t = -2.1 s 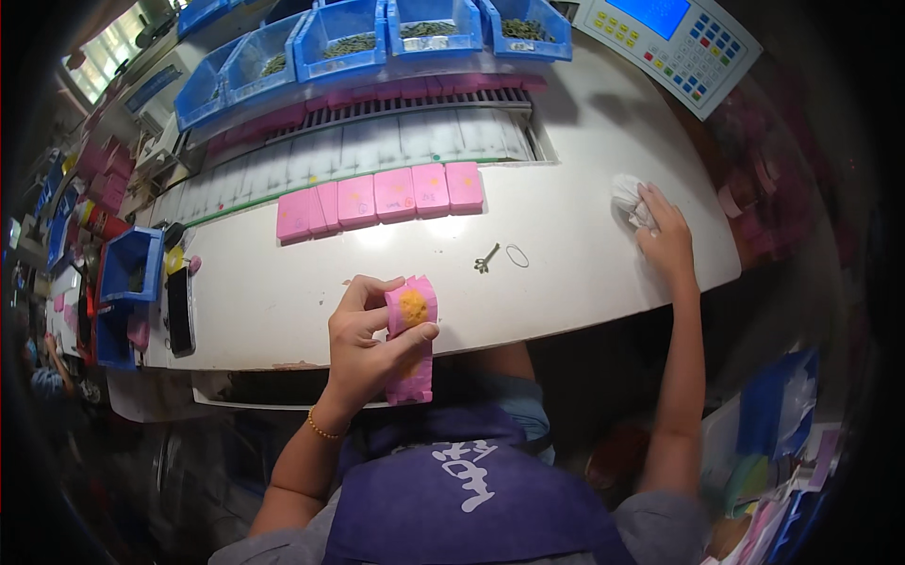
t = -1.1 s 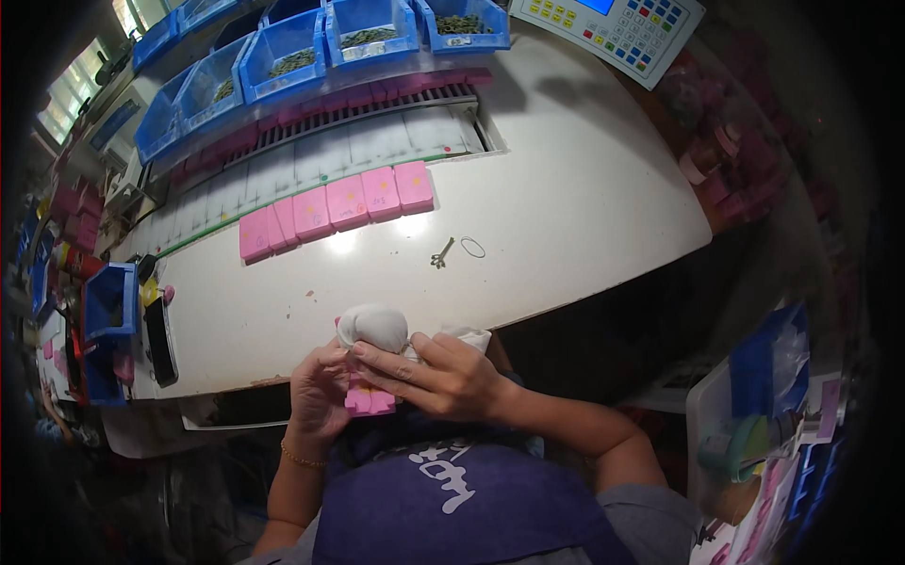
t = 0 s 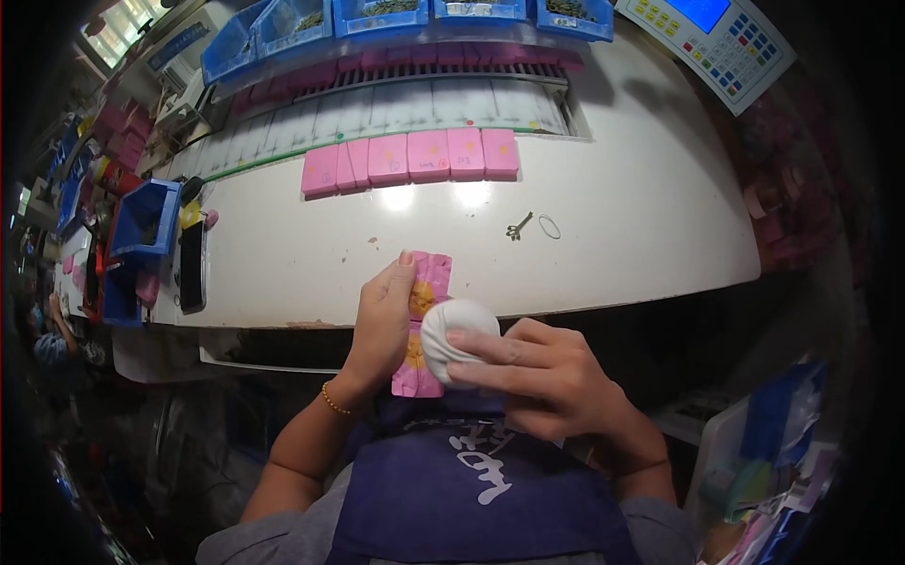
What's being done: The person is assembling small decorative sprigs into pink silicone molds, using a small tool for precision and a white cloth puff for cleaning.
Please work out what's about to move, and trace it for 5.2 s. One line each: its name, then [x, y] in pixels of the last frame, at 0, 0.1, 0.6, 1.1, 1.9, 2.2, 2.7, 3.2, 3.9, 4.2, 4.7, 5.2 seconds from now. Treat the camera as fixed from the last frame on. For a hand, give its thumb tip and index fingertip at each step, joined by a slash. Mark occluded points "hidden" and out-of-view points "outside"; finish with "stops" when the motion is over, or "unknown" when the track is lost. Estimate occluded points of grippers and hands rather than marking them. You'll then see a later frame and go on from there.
pink silicone mold: [421, 319] [432, 308] [425, 331] [438, 347] [447, 319] [473, 301] [473, 314] [461, 294] [418, 252] stops
white cloth puff: [461, 336] [447, 348] [646, 236] stops
thin black rubber band: [549, 226] [549, 226] [549, 226] [549, 226] [549, 226] [549, 226] [549, 226] [549, 226] [623, 225] [632, 213] [489, 300] [484, 367]
left hand: [408, 250]/[441, 272] [408, 253]/[442, 275] [412, 259]/[438, 255] [434, 270]/[446, 254] [425, 254]/[451, 233] [451, 308]/[474, 265] [465, 335]/[476, 285] [445, 304]/[450, 279] [430, 275]/[404, 231] [427, 266]/[403, 225] [484, 306]/[484, 282] [436, 337]/[433, 288]
right hand: [509, 404]/[451, 380] [504, 402]/[442, 379] [542, 299]/[532, 260] [465, 277]/[445, 270] [460, 376]/[448, 361] [476, 326]/[494, 290] [481, 324]/[500, 281] [508, 298]/[516, 259] [609, 246]/[616, 246] [637, 241]/[641, 238] [500, 316]/[504, 313] [485, 381]/[463, 358]

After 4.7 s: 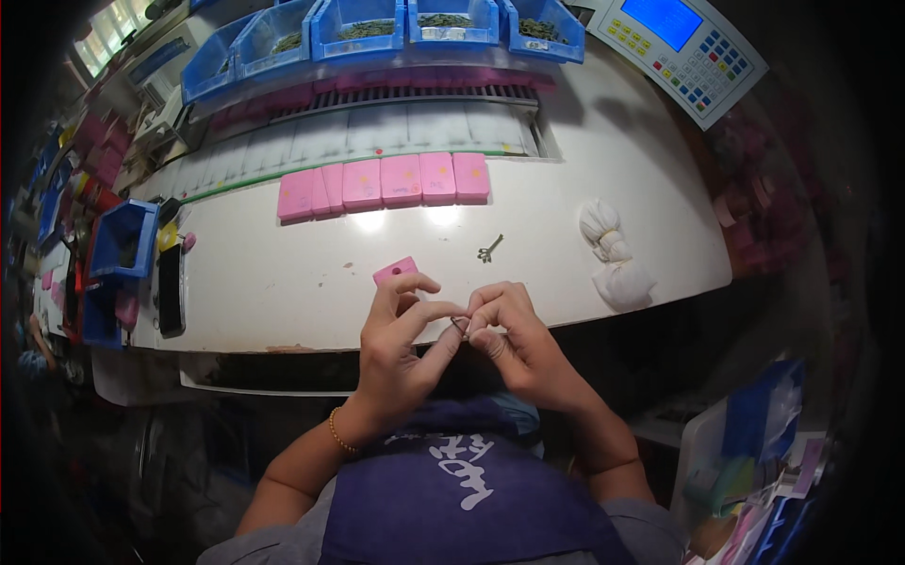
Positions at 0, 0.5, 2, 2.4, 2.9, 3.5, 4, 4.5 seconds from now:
pink silicone mold: [396, 273] [396, 273] [426, 306] [428, 325] [421, 319] [276, 281] [216, 157] [160, 169]
small dark green sprig: [489, 250] [489, 250] [489, 250] [489, 250] [489, 250] [489, 250] [485, 246] [465, 234]
thin black rubber band: [462, 323] [460, 388] [431, 304] [444, 324] [417, 314] hidden hidden hidden
left hand: [457, 330]/[456, 307] [412, 359]/[407, 314] [415, 323]/[419, 293] [427, 337]/[421, 307] [425, 356]/[424, 311] [283, 300]/[261, 281] [236, 166]/[213, 169] [301, 224]/[301, 208]
right hand: [473, 339]/[476, 336] [461, 401]/[439, 380] [461, 337]/[456, 313] [469, 337]/[459, 306] [434, 335]/[423, 303] [516, 260]/[510, 238] [511, 253]/[509, 248] [488, 252]/[480, 254]

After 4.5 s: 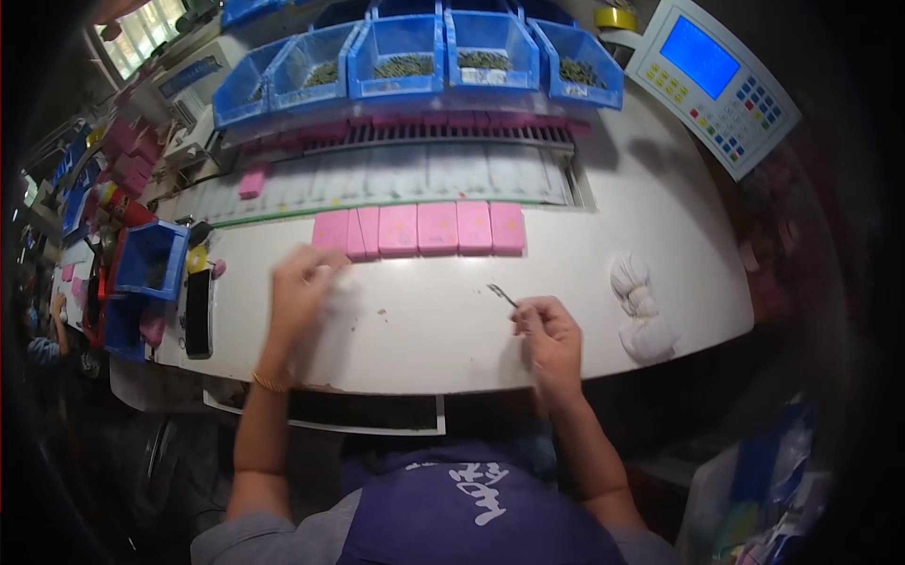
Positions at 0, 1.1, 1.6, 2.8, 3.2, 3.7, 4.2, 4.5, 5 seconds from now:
small dark green sprig: [502, 295] [443, 349] [403, 332] hidden hidden hidden hidden hidden hidden
pink silicone mold: [508, 227] [508, 227] [508, 227] [508, 227] [508, 227] [524, 245] [543, 281] [548, 285] [553, 284]
left hand: [336, 266]/[337, 250] [450, 351]/[455, 353] [416, 335]/[417, 341] [252, 3]/outside outside [330, 292]/[336, 288] [358, 329]/[364, 329] [374, 341]/[373, 340] [381, 347]/[379, 348]
right hand: [522, 307]/[514, 309] [458, 368]/[463, 366] [422, 411]/[435, 414] [491, 349]/[498, 357] [500, 323]/[509, 311] [512, 277]/[530, 210] [529, 302]/[566, 247] [537, 310]/[573, 254] [544, 313]/[571, 260]

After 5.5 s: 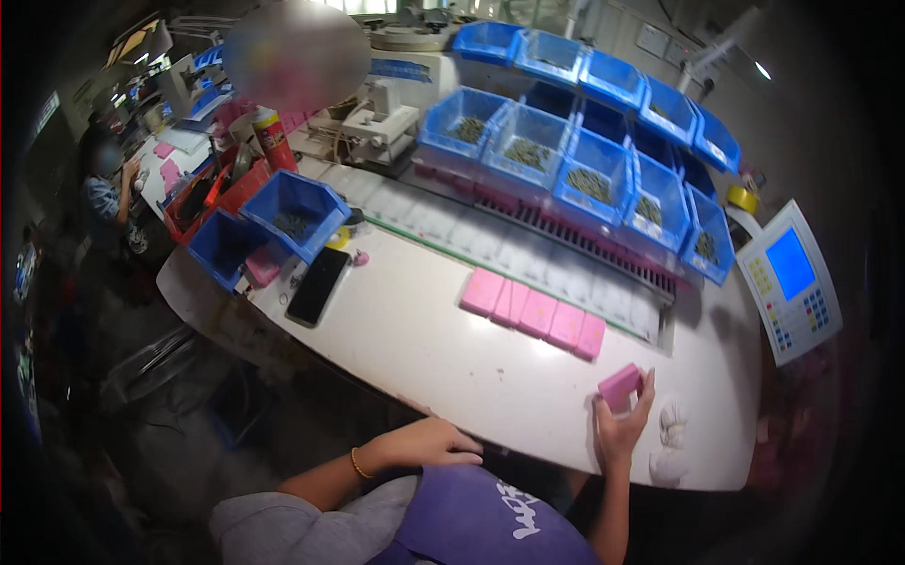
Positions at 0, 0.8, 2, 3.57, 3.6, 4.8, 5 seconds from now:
pink silicone mold: [619, 387] [442, 368] [553, 414] [550, 429] stops
left hand: [476, 462]/[472, 456] [457, 485]/[451, 475] [542, 413]/[545, 414] [536, 448]/[549, 411] stops
right hand: [603, 403]/[650, 371] [424, 391]/[468, 325] [561, 427]/[547, 415] [589, 412]/[593, 395] [584, 416]/[585, 399] [565, 441]/[572, 415] [546, 440]/[561, 409]

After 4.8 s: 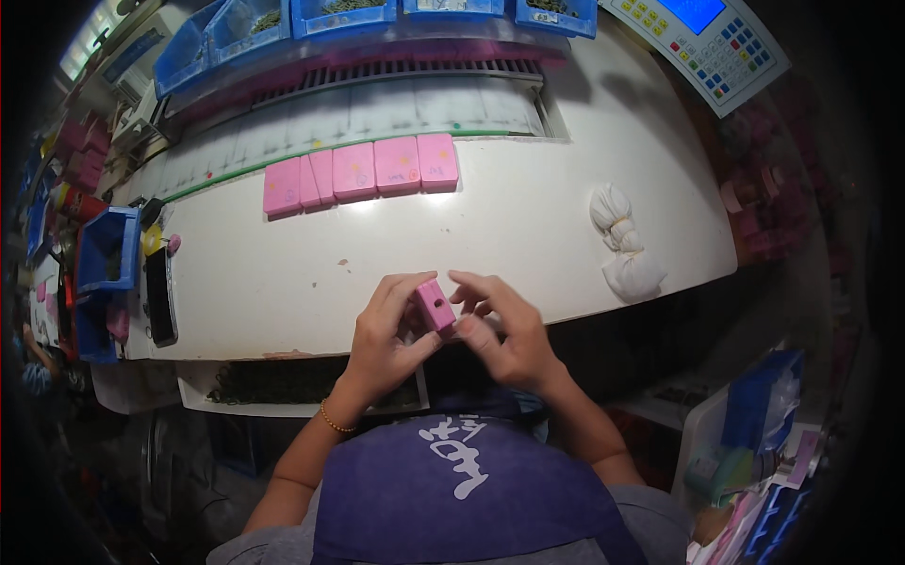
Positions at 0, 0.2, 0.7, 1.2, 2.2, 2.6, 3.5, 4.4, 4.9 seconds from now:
pink silicone mold: [436, 307] [435, 308] [429, 307] [437, 312] [437, 310] [436, 308] [434, 309] [417, 303] [416, 300]
left hand: [442, 329]/[430, 279] [445, 328]/[431, 283] [441, 332]/[427, 287] [446, 333]/[435, 280] [451, 333]/[436, 283] [449, 328]/[433, 284] [435, 335]/[428, 281] [413, 300]/[405, 282] [406, 293]/[395, 272]
right hand: [464, 314]/[455, 275] [437, 325]/[434, 276] [443, 331]/[442, 283] [442, 300]/[428, 287] [463, 245]/[460, 246] [432, 329]/[435, 281] [442, 291]/[437, 251] [442, 312]/[431, 257] [444, 312]/[433, 259]

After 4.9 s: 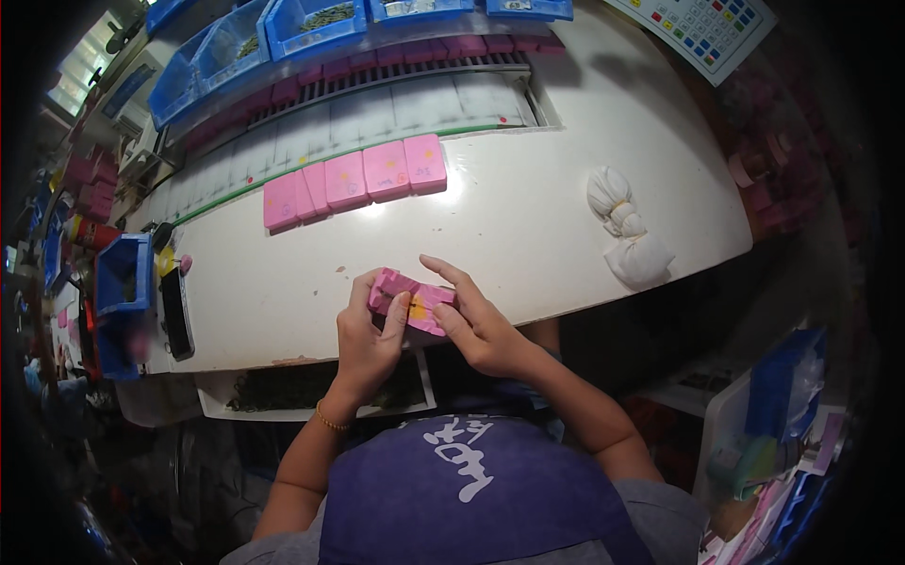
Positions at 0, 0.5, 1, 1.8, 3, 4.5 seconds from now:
pink silicone mold: [413, 301] [407, 308] [394, 323] [420, 300] [414, 290] [418, 287]
small dark green sprig: hidden [367, 291] [370, 286] [423, 289] [418, 290] [426, 290]
left hand: [404, 295]/[392, 276] [332, 274]/[397, 252] [323, 258]/[421, 289] [448, 323]/[440, 305] [429, 315]/[413, 297] [420, 312]/[414, 298]
right hand: [440, 312]/[427, 259] [464, 344]/[456, 270] [445, 369]/[438, 299] [437, 241]/[445, 218] [451, 300]/[453, 244] [458, 296]/[450, 230]

